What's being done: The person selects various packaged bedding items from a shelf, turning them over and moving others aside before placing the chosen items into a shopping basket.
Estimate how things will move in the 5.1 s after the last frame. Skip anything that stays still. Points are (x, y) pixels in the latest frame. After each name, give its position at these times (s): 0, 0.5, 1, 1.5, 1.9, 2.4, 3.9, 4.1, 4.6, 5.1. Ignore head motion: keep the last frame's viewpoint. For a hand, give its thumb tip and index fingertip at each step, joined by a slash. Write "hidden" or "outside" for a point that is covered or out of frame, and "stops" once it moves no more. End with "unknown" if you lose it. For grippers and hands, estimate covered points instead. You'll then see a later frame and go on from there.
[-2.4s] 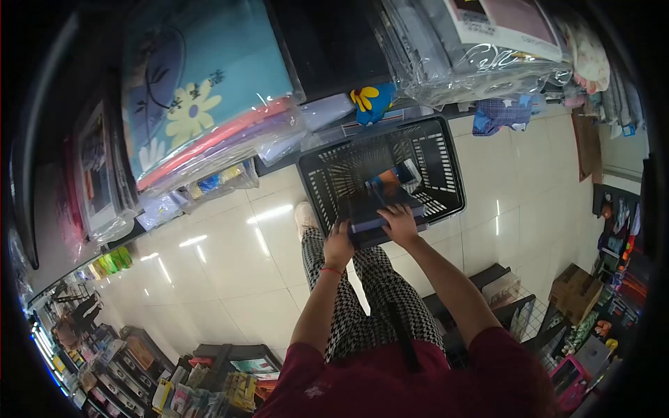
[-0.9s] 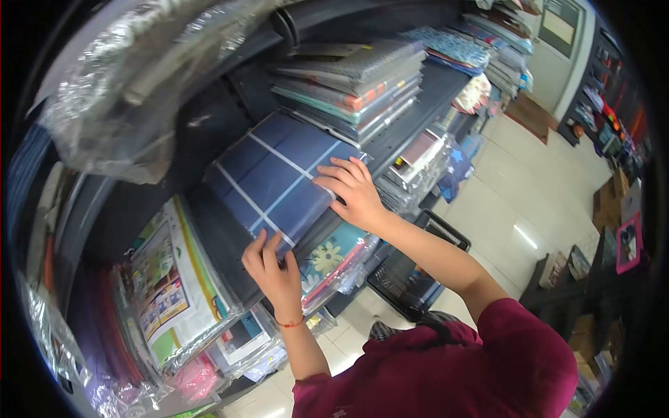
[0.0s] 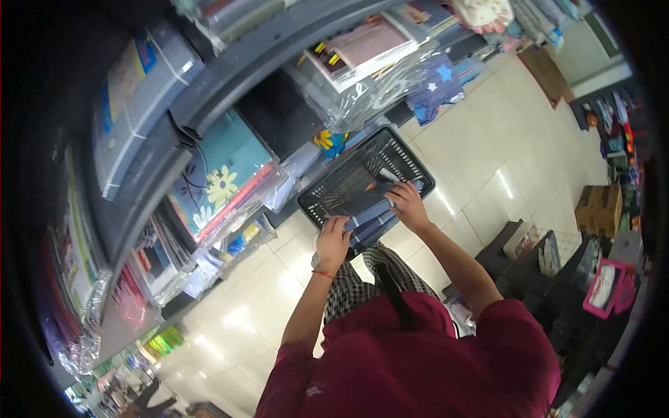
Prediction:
navy plaid bedding pack: (371, 207) (366, 216) (371, 225) stops
blue striped bedding pack: (141, 104) (141, 104) (141, 104) (131, 95) (117, 133) (246, 406) (367, 218) stops
gray patterned bedding pack with brown label: outside outside outside outside outside outside outside outside outside (511, 83)
left hand: (349, 231)/(347, 219) (346, 241)/(346, 232) (255, 264)/(253, 252) (110, 190)/(89, 181) (107, 228)/(76, 218) outside (320, 254)/(322, 239) (291, 225)/(292, 209) unknown
right hand: (393, 209)/(386, 194) (376, 216)/(370, 207) (371, 224)/(364, 218) (162, 107)/(157, 70) (151, 148)/(119, 108) (462, 386)/(499, 399) (396, 240)/(393, 228) (396, 188)/(390, 168) unknown

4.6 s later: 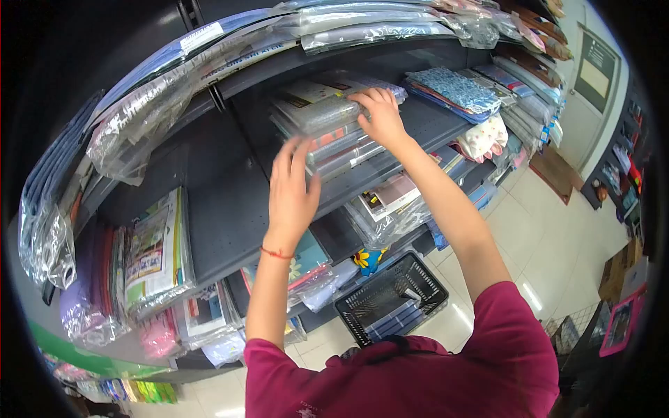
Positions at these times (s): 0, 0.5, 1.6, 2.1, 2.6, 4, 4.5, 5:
gray patterned bedding pack with brown label: (334, 102) (428, 203) (376, 306) (388, 311) stops
gray bedding pack with orange oval label: hidden hidden hidden (338, 103) (337, 107) (376, 302) (386, 305) (386, 305)
left hand: (313, 175)/(309, 141) (426, 275)/(430, 258) (359, 333)/(357, 323) (335, 259)/(336, 247) (319, 147)/(320, 126) (362, 332)/(358, 323) (345, 302)/(343, 288) (324, 153)/(325, 135)
right hand: (363, 115)/(350, 97) (481, 247)/(492, 231) (388, 317)/(382, 312) (407, 233)/(400, 228) (358, 134)/(352, 107) (389, 320)/(385, 312) (431, 272)/(427, 270) (366, 140)/(355, 118)

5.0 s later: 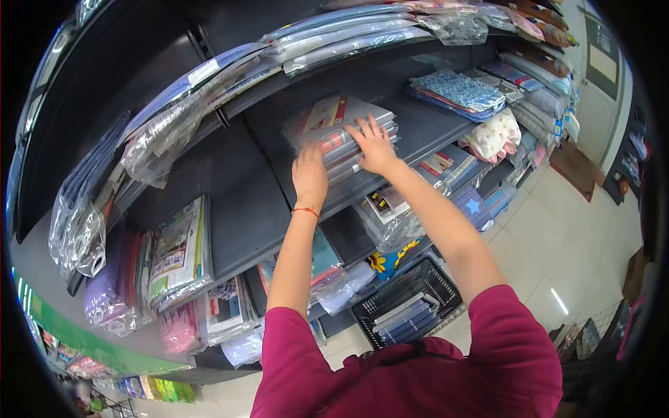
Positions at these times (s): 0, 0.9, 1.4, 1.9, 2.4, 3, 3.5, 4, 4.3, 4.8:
gray and orange bedding pack: (340, 123) (402, 301) (396, 303) stops
left hand: (321, 160)/(321, 143) (389, 320)/(388, 310) (384, 334)/(383, 322) (368, 220)/(368, 206) (337, 388)/(305, 363) (338, 350)/(313, 310) (335, 319)/(315, 280) (322, 342)/(315, 311) (294, 342)/(293, 304) (296, 158)/(302, 147)
right hand: (362, 145)/(348, 126) (420, 304)/(414, 296) (448, 322)/(442, 314) (446, 249)/(441, 239) (412, 257)/(405, 251) (427, 259)/(421, 253) (426, 257)/(420, 252) (422, 255)/(416, 250) (421, 253)/(415, 248) (408, 204)/(400, 194)

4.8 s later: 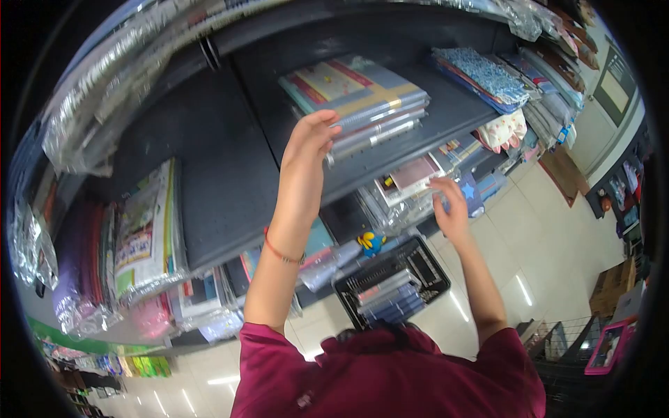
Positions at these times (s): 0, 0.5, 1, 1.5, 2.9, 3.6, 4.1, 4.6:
blue, teal and tan bedding pack: (353, 89) (349, 95) (351, 93) (403, 195) (380, 281) stops
slate blue grid bedding pack: hidden hidden hidden (356, 98) (356, 98) (356, 98) (356, 98) (364, 112)
left hand: (322, 129)/(331, 112) (312, 121)/(318, 109) (318, 121)/(324, 111) (386, 257)/(379, 250) (415, 288)/(398, 299) (425, 302)/(424, 295) (325, 265)/(325, 265) (328, 261)/(330, 269)
right hand: (438, 199)/(431, 187) (376, 117)/(369, 99) (371, 121)/(370, 99) (450, 257)/(450, 236) (418, 325)/(415, 322) (428, 291)/(423, 287) (413, 161)/(404, 147) (371, 152)/(360, 126)

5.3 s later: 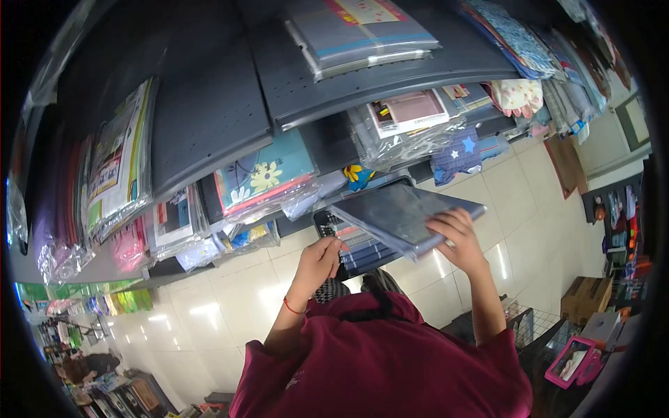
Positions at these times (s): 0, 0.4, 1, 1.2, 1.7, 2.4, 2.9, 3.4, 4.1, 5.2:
slate blue grid bedding pack: (406, 216) (367, 209) stops
gray bedding pack with blue stripe: (361, 28) (361, 28) (361, 28) (361, 28) (373, 33) (477, 213) (404, 207) (403, 223) stops
gray and white checked bedding pack: hidden hidden hidden hidden hidden (352, 37) (352, 37) (352, 37) (352, 37) (375, 77)
left hand: (338, 241)/(346, 249) (288, 239)/(310, 246) (284, 213)/(285, 222) (293, 124)/(287, 138) (345, 97)/(339, 91) (409, 266)/(410, 261) (400, 299)/(402, 291) (401, 285)/(402, 279) (391, 274)/(402, 266) (344, 191)/(349, 183)
right hand: (435, 240)/(431, 224) (361, 217)/(353, 205) (383, 199)/(381, 187) (417, 131)/(416, 113) (385, 77)/(383, 54) (493, 254)/(501, 247) (410, 223)/(415, 217) (410, 252)/(412, 245) (355, 200)/(352, 198) (407, 124)/(395, 90)

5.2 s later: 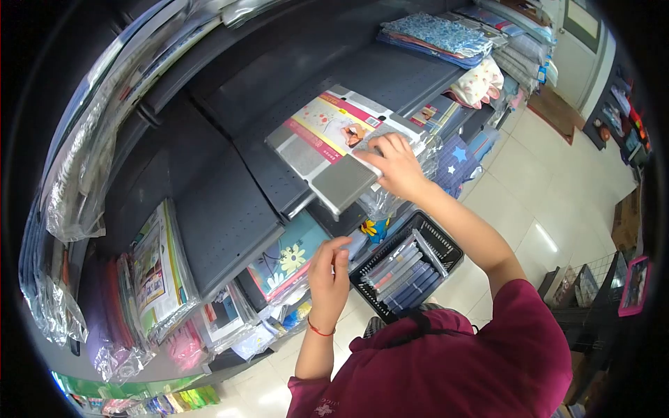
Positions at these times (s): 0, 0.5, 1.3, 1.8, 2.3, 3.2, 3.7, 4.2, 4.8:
gray and white checked bedding pack: (343, 146) (447, 193) (430, 243) (437, 247) (437, 247) (437, 247) (437, 247) hidden hidden
left hand: (346, 250)/(347, 243) (437, 264)/(426, 267) (461, 288)/(464, 276) (487, 302)/(489, 292) (545, 300)/(550, 284) (553, 268)/(553, 245) (519, 292)/(510, 277) (371, 415)/(360, 402) (308, 395)/(303, 389)
right hand: (381, 174)/(358, 154) (500, 218)/(505, 199) (436, 257)/(437, 250) (471, 280)/(466, 278) (517, 288)/(510, 283) (510, 270)/(500, 272) (496, 315)/(478, 328) (384, 372)/(376, 377) (292, 360)/(291, 364)

